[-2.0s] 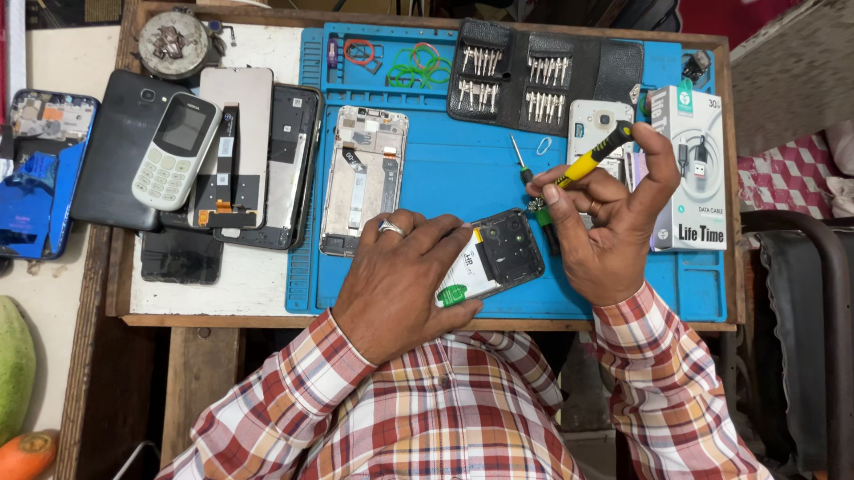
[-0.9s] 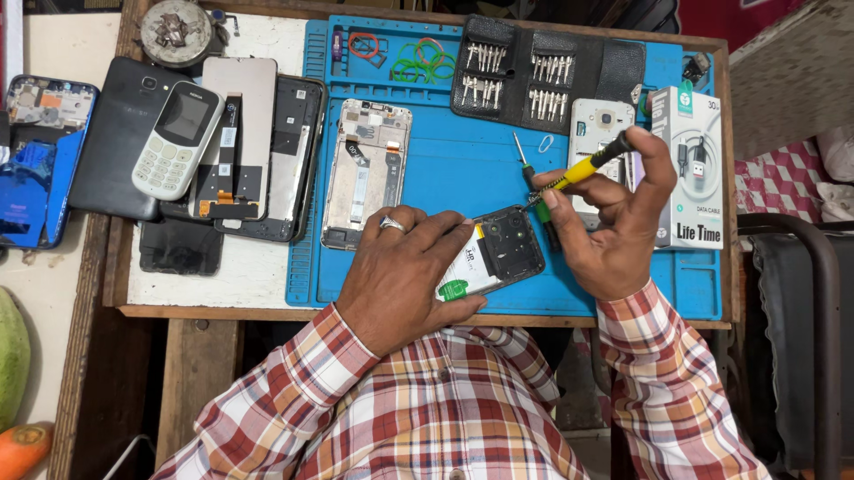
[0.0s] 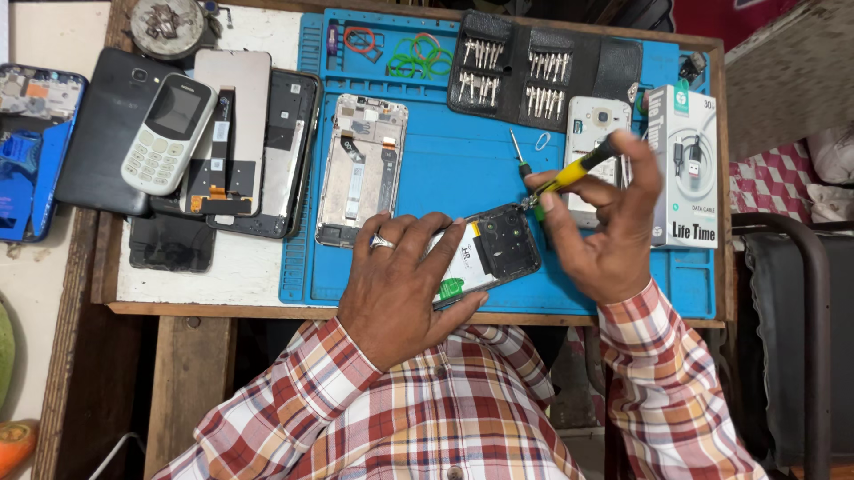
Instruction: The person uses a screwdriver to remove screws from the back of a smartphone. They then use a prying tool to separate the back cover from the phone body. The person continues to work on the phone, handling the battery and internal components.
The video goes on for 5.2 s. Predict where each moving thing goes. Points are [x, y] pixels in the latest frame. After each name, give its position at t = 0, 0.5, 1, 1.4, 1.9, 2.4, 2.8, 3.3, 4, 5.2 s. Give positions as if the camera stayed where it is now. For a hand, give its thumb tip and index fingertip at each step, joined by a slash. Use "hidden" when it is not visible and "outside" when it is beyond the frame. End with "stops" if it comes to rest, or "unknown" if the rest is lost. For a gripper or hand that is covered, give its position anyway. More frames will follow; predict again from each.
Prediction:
right hand: [552, 194]/[622, 132] [548, 183]/[632, 134] [529, 185]/[608, 137] [546, 186]/[625, 119] [536, 185]/[620, 129] [538, 191]/[613, 122] [550, 192]/[626, 124] [549, 183]/[636, 121] [540, 195]/[637, 127] [546, 185]/[630, 109]

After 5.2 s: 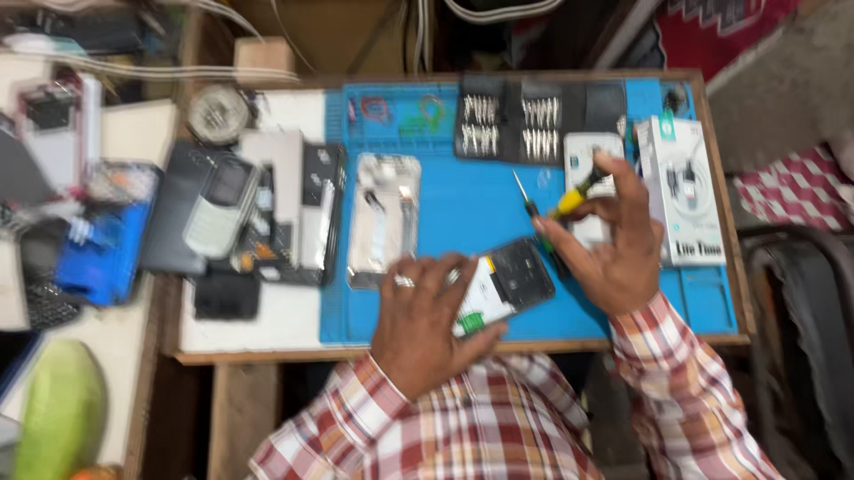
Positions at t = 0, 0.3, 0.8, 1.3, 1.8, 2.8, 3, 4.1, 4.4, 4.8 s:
yellow and black screwdriver: [571, 200] [568, 195] [562, 198] [564, 194] [559, 197] [556, 206] [550, 204] [558, 200] stops
left hand: [503, 330]/[470, 261] [496, 326]/[466, 260] [497, 328]/[463, 262] [497, 326]/[466, 258] [497, 326]/[466, 253] [217, 59]/[192, 76] [453, 272]/[427, 226] [487, 331]/[455, 261] stops
right hand: [543, 222]/[606, 153] [548, 222]/[599, 148] [539, 221]/[591, 148] [537, 216]/[597, 145] [540, 225]/[586, 157] [540, 232]/[579, 163] [525, 229]/[575, 163] [540, 224]/[585, 151] [534, 221]/[591, 150] [544, 224]/[583, 160]

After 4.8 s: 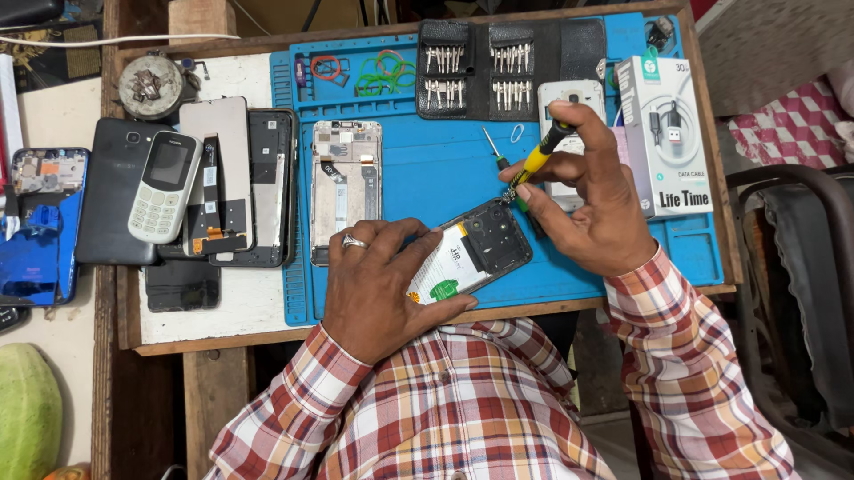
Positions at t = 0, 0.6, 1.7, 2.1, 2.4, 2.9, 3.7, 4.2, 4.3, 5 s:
yellow and black screwdriver: [535, 160] [536, 153] [542, 157] [513, 168] [522, 156] [520, 158] [542, 154] [538, 156] [536, 156] [517, 165]
opened black smartphone with white battery: [455, 259] [456, 261] [456, 273] [452, 272] [488, 268] [493, 272] [461, 231] [464, 233] [468, 236] [465, 256]
left hand: [468, 307]/[433, 236] [469, 309]/[432, 238] [461, 316]/[428, 242] [458, 322]/[423, 237] [420, 299]/[441, 272] [425, 312]/[445, 278] [389, 282]/[404, 246] [394, 286]/[407, 249] [401, 293]/[411, 253] [409, 302]/[420, 265]
right hand: [521, 188]/[557, 112] [521, 187]/[564, 105] [545, 194]/[525, 191] [509, 217]/[501, 204] [517, 188]/[507, 182] [518, 184]/[507, 181] [555, 168]/[524, 173] [537, 182]/[520, 178] [535, 183]/[518, 181] [518, 191]/[504, 191]

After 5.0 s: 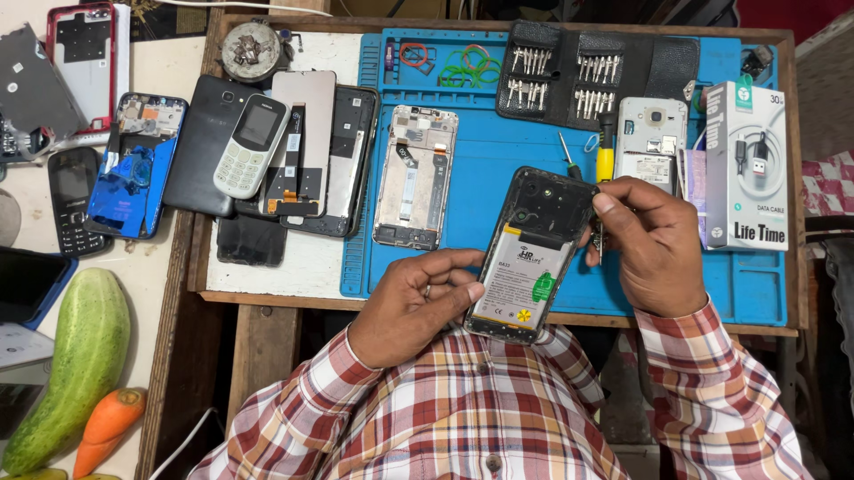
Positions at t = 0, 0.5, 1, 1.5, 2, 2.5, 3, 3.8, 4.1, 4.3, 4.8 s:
yellow and black screwdriver: [604, 172] [616, 168] [617, 160] [614, 125] [626, 140] [621, 139] [620, 139] [609, 145] [597, 144] [607, 144] [604, 135]
opened black smartphone with white battery: [531, 255] [503, 251] [504, 246] [511, 255] stops
left hand: [472, 290]/[485, 257] [455, 271]/[474, 243] [493, 272]/[470, 226] [502, 303]/[493, 234] [514, 303]/[493, 237] stops
right hand: [601, 199]/[584, 196] [602, 193]/[584, 185] [604, 195]/[593, 167] [596, 160]/[665, 84] [592, 163]/[691, 92] [591, 164]/[683, 103] [587, 165]/[676, 107] [579, 164]/[658, 103] [576, 173]/[645, 100] [573, 164]/[653, 102] [575, 162]/[651, 82]

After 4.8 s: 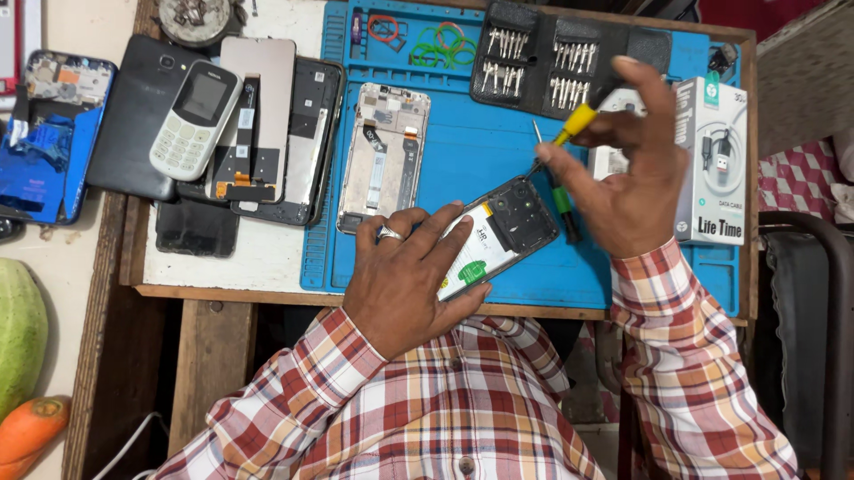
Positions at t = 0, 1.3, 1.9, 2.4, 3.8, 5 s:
right hand: [545, 150]/[624, 71] [552, 158]/[635, 87] [549, 159]/[637, 88] [542, 155]/[635, 82] stops

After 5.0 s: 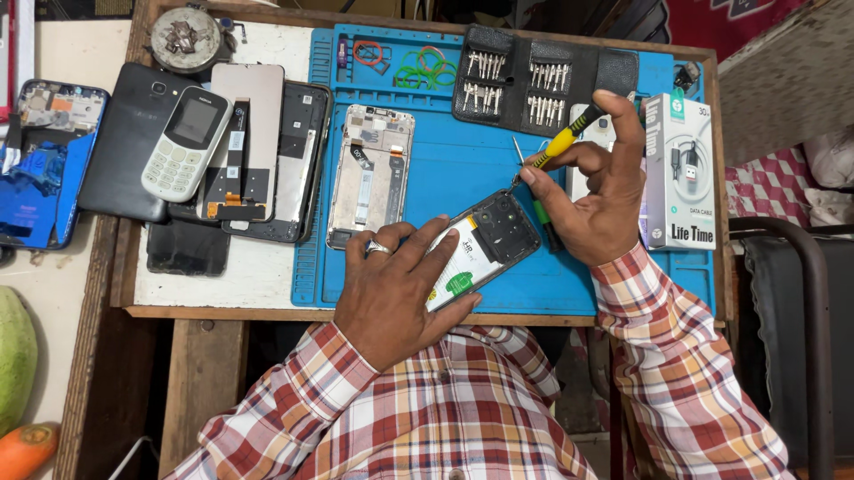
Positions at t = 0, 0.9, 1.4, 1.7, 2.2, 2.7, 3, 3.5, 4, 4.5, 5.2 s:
yellow and black screwdriver: [558, 143] [550, 143] [554, 147] [551, 145] [544, 149] [546, 148] [564, 147] [540, 148] [554, 144] [551, 173] [555, 170]
left hand: [475, 303]/[448, 239] [473, 303]/[448, 239] [472, 303]/[447, 239] [472, 304]/[448, 240] [472, 303]/[447, 239] [470, 303]/[446, 239] [470, 301]/[446, 238] [471, 302]/[447, 238] [471, 300]/[447, 235] [459, 309]/[441, 247] [455, 302]/[430, 234]
right hand: [528, 170]/[602, 98] [512, 172]/[591, 99] [529, 174]/[596, 101] [519, 174]/[585, 102] [521, 177]/[573, 103] [517, 180]/[578, 101] [530, 178]/[606, 102] [525, 180]/[574, 102] [531, 174]/[593, 102] [524, 203]/[589, 131] [537, 193]/[593, 128]

